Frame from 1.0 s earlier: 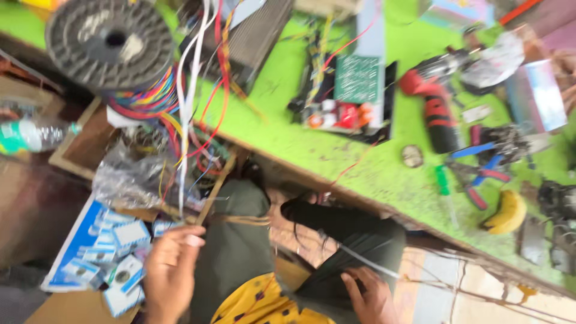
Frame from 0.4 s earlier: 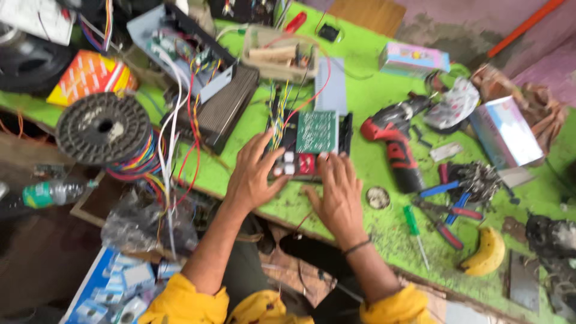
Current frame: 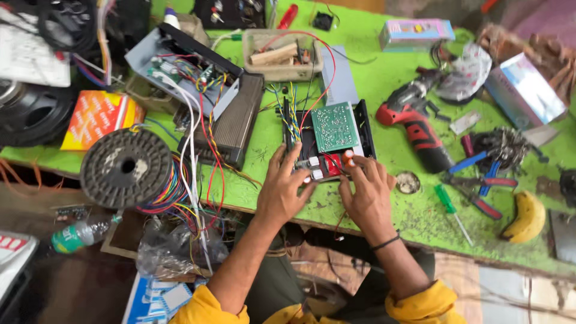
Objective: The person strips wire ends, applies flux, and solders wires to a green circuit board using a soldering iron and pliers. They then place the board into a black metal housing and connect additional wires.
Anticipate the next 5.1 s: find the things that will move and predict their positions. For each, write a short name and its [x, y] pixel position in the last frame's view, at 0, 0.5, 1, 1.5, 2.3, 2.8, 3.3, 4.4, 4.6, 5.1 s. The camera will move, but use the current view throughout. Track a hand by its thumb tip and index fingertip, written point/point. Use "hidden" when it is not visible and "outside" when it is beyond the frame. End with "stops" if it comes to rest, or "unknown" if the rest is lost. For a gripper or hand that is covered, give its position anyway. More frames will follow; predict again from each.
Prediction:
black metal housing with green circuit board: [326, 140] [334, 164] [324, 169] [332, 161] [359, 159] [359, 159] [359, 159] [353, 163] stops
left hand: [314, 186]/[306, 174] [321, 208]/[299, 174] [297, 178]/[269, 152] [331, 221]/[323, 179] [316, 261]/[318, 213] [311, 309]/[304, 252] [359, 286]/[352, 238] [347, 224]/[343, 208] [351, 225]/[344, 192] [347, 215]/[341, 185]
right hand: [343, 181]/[347, 168] [370, 200]/[382, 183] [373, 178]/[384, 164] [386, 175]/[389, 162] [389, 192]/[398, 183] [394, 193]/[403, 185] [397, 195]/[406, 186] [393, 189]/[398, 182] [386, 193]/[390, 182] [379, 193]/[379, 181]

